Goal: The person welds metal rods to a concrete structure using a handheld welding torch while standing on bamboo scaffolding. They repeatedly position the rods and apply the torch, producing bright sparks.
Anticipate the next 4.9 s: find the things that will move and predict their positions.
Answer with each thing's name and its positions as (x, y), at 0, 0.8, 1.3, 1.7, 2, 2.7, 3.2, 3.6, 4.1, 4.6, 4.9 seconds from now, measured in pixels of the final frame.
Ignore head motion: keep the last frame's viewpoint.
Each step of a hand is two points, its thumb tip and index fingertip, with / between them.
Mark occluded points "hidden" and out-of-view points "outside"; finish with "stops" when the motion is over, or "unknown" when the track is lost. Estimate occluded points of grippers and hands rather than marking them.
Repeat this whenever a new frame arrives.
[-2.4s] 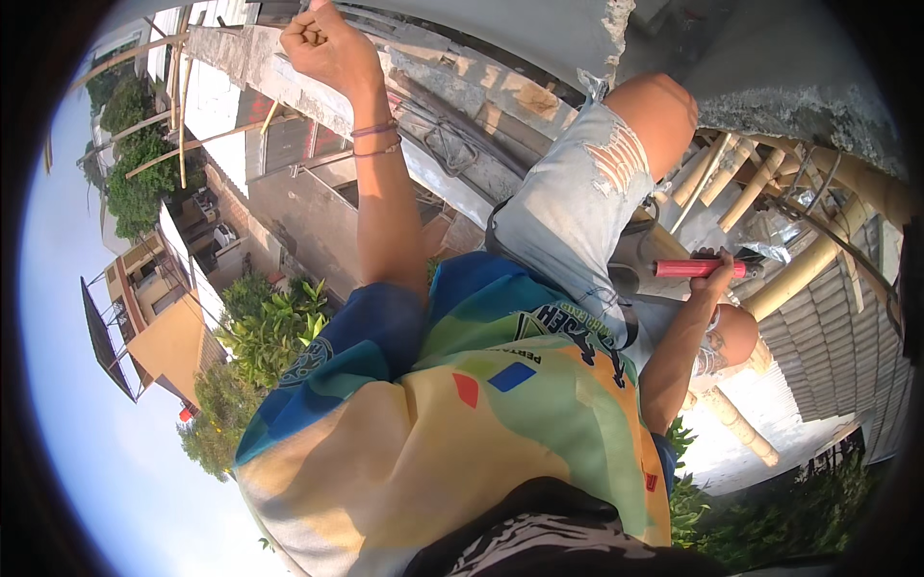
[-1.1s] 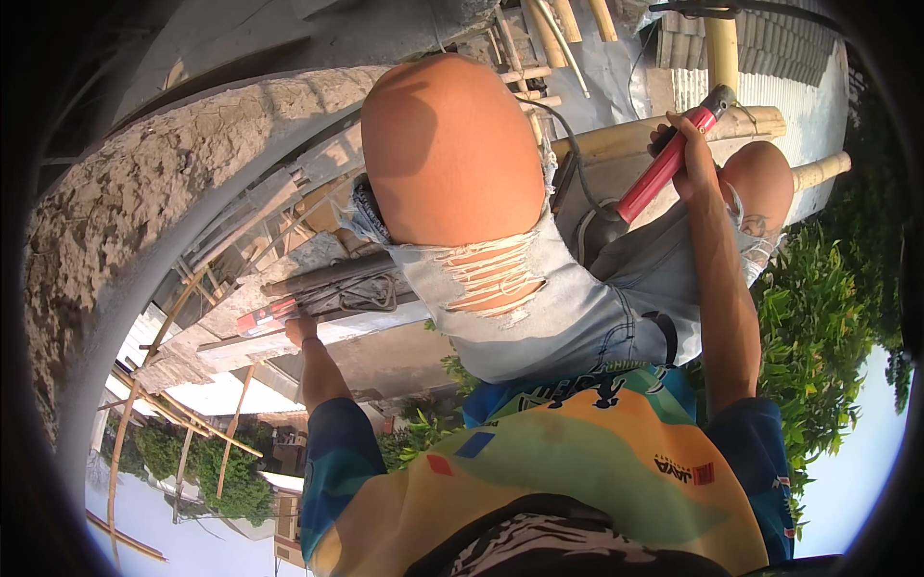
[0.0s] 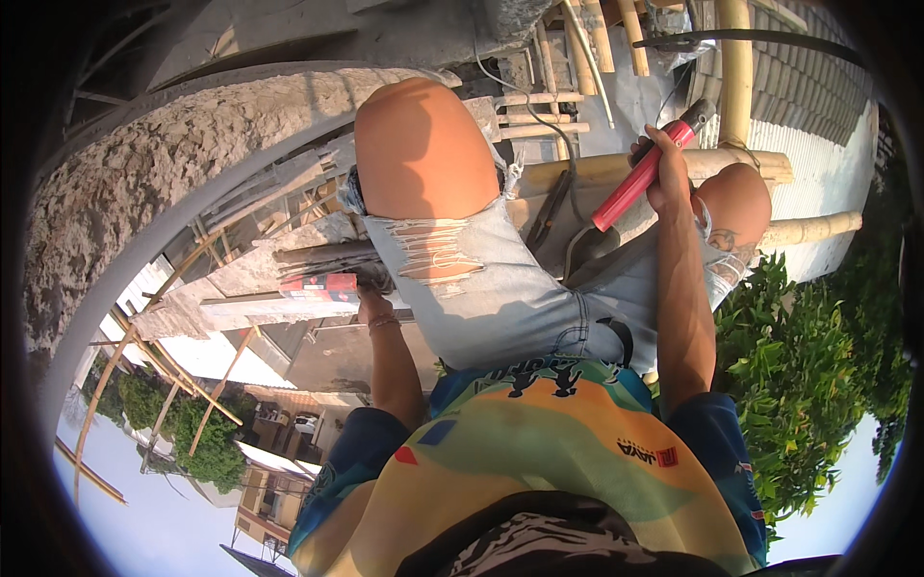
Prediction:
red welding electrode holder: (650, 167) (643, 164) (640, 159) (630, 152) (630, 146) (680, 208) (660, 242) (655, 249) (680, 264) (822, 298) (859, 351)
thin welding electrode: hidden hidden hidden hidden hidden (310, 400) (490, 245) (463, 230) (562, 238) hidden hidden
left hand: (357, 279)/(366, 281) (349, 266)/(355, 269) (379, 277)/(381, 283) (413, 320)/(413, 324) (413, 388)/(414, 391) (524, 340)/(512, 325) (684, 207)/(681, 196) (698, 195)/(707, 194) (691, 295)/(681, 203) unknown
right hand: (649, 127)/(647, 132) (642, 125)/(641, 129) (639, 123)/(637, 130) (632, 115)/(630, 121) (636, 112)/(637, 119) (705, 175)/(696, 141) (642, 231)/(639, 181) (635, 240)/(624, 193) (691, 250)/(667, 200) (852, 318)/(863, 270) (882, 371)/(894, 332)

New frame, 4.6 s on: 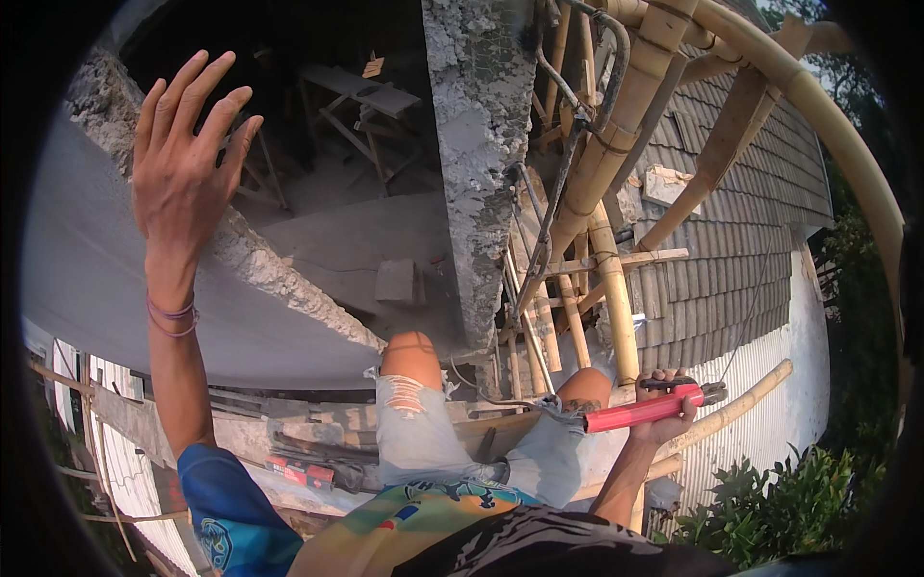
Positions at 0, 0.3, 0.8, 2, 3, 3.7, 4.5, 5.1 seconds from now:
red welding electrode holder: (657, 407) (698, 405) (809, 429) (868, 309) (850, 278) (849, 288) (850, 297) (848, 289)
thin welding electrode: (744, 325) (767, 307) (810, 215) (751, 265) (732, 239) stops
left hand: (251, 119)/(244, 88) (232, 141)/(221, 80) (223, 231)/(189, 175) (100, 187)/(147, 143) (110, 179)/(153, 145) (108, 189)/(152, 149) stops
right hand: (688, 398)/(684, 369) (727, 390)/(730, 367) (836, 384)/(837, 361) (865, 308)/(832, 273) (842, 280)/(808, 243) (840, 290)/(815, 257) (842, 301)/(821, 276) (838, 292)/(815, 262)

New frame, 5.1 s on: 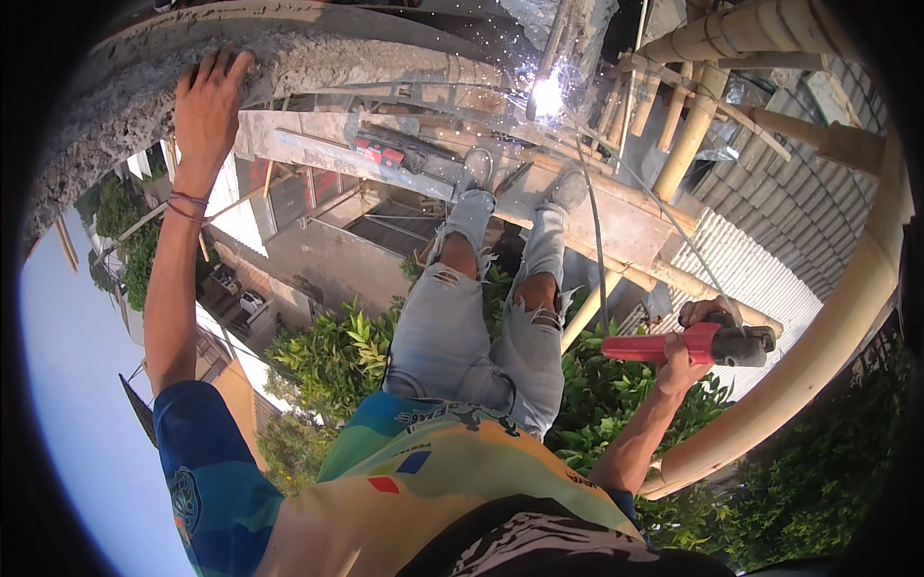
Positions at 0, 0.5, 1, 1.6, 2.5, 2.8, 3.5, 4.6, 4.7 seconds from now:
red welding electrode holder: (690, 346) (690, 346) (686, 343) (687, 341) (631, 272) (643, 252) (682, 283) (654, 268) (653, 267)
thin welding electrode: (667, 216) (667, 217) (667, 215) (666, 216) (596, 210) (601, 191) (664, 223) (615, 220) (615, 217)
right hand: (672, 333)/(714, 305) (670, 333)/(712, 305) (669, 330)/(715, 297) (666, 332)/(704, 301) (620, 276)/(640, 252) (632, 254)/(652, 226) (672, 282)/(696, 260) (644, 267)/(664, 240) (643, 270)/(663, 244)

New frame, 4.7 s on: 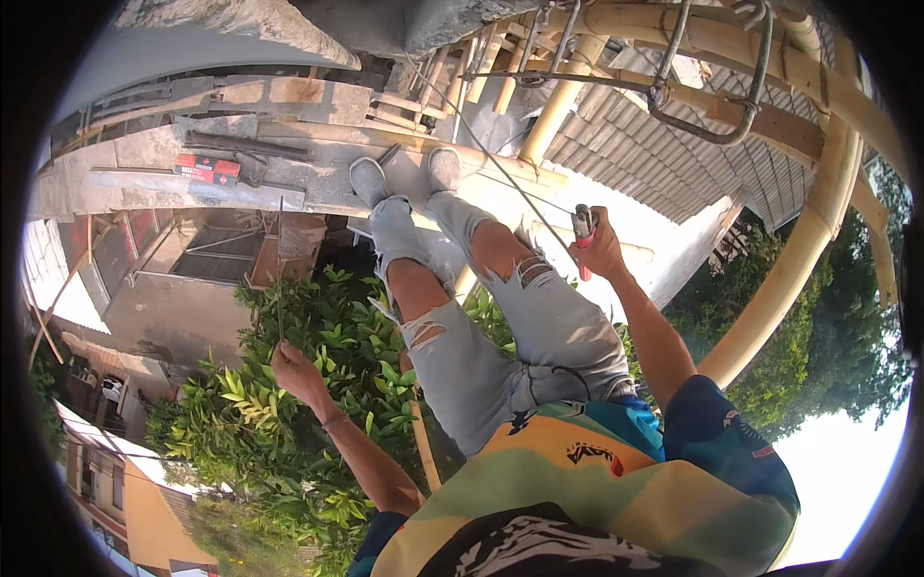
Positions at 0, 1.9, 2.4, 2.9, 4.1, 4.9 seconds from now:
red welding electrode holder: (583, 238) (648, 259) (648, 260) (636, 265) (621, 260) (626, 276)
thin welding electrode: (531, 195) (655, 191) (655, 192) (654, 202) hidden hidden
right hand: (574, 243)/(589, 214) (645, 252)/(665, 234) (643, 250)/(661, 238) (630, 257)/(653, 246) (616, 258)/(638, 251) (618, 270)/(638, 262)

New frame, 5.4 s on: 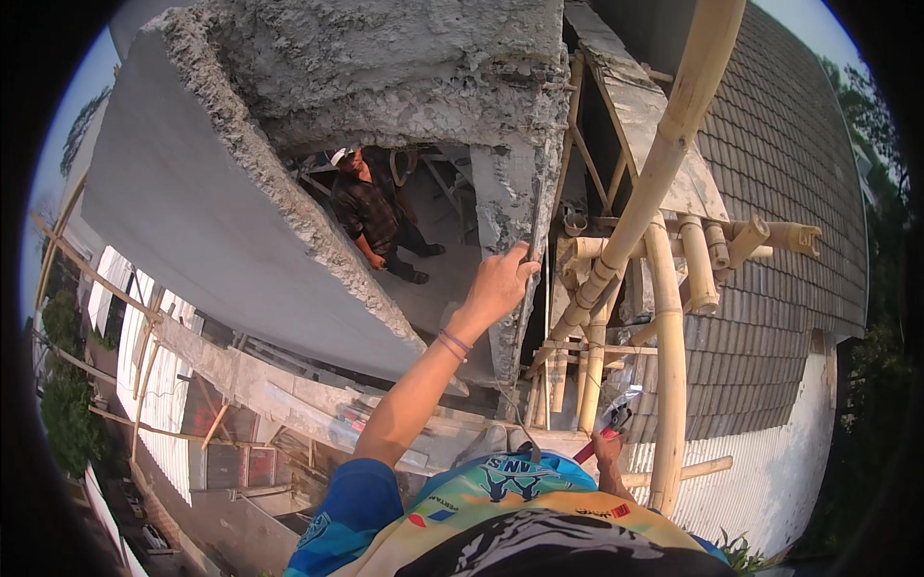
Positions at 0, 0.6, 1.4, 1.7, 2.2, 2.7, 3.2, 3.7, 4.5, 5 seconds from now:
red welding electrode holder: (603, 434) (605, 443) (612, 444) (613, 445) (606, 438) (607, 435) (612, 429) (658, 394) (669, 384) (668, 383)
thin welding electrode: hidden hidden (596, 400) (597, 400) (599, 385) (596, 359) (595, 360) (636, 322) (638, 327) (642, 312)
dark steel rebar rod: (531, 252) (532, 260) hidden hidden hidden (518, 312) (517, 301) (497, 290) (483, 288) (492, 297)
left hand: (535, 264)/(528, 255) (538, 269)/(530, 265) (527, 277)/(526, 269) (528, 276)/(526, 266) (526, 280)/(528, 275) (520, 280)/(524, 274) (506, 286)/(514, 283) (502, 289)/(502, 292) (499, 291)/(496, 294) (487, 307)/(493, 300)
right hand: (593, 434)/(616, 426) (596, 439)/(615, 435) (609, 433)/(630, 425) (608, 436)/(630, 426) (599, 429)/(625, 419) (591, 429)/(614, 421) (594, 425)/(617, 414) (642, 390)/(665, 373) (649, 386)/(676, 369) (653, 379)/(679, 361)

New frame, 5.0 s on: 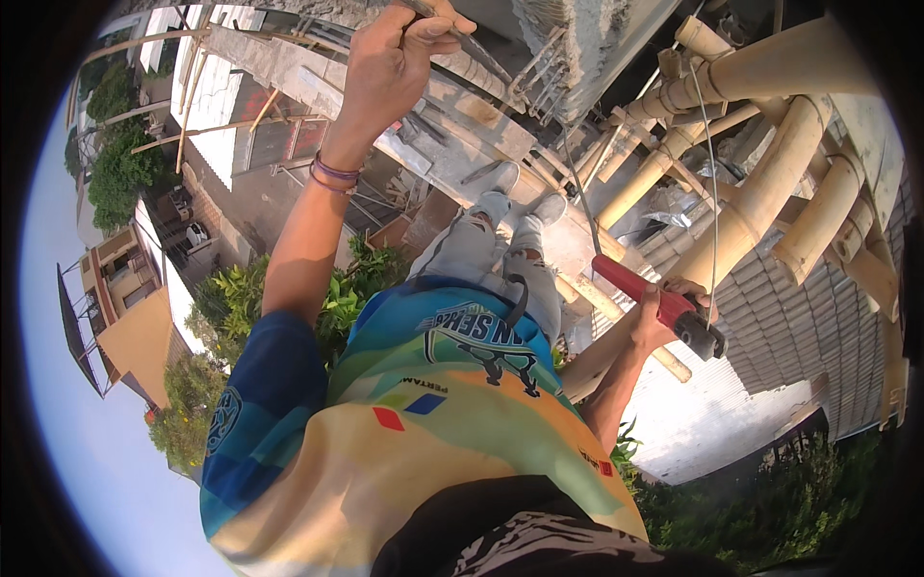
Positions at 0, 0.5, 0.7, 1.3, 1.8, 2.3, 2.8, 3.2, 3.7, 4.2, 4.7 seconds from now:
red welding electrode holder: (661, 306) (665, 299) (669, 298) (697, 278) (695, 276) stops
thin welding electrode: (713, 188) (723, 190) (724, 187) (720, 149) (711, 148) (711, 144) (711, 142) (710, 143) (708, 143) stops
dark steel rebar rod: (440, 20) (476, 35) (476, 34) (442, 16) (437, 44) (444, 33) (446, 34) (451, 33) stops
left hand: (423, 36)/(443, 25) (458, 24)/(476, 16) (458, 12)/(481, 14) (446, 24)/(465, 21) (400, 54)/(427, 37) (430, 44)/(436, 27) (430, 40)/(437, 24) (435, 36)/(454, 31) (432, 48)/(446, 35) stops
right hand: (652, 282)/(699, 296) (660, 275)/(696, 286) (664, 275)/(705, 284) (683, 256)/(733, 260) (680, 251)/(727, 252) (680, 248)/(724, 251) (679, 248)/(723, 253) (677, 252)/(719, 256) (676, 251)/(718, 256) (680, 251)/(720, 255) (676, 250)/(724, 247)

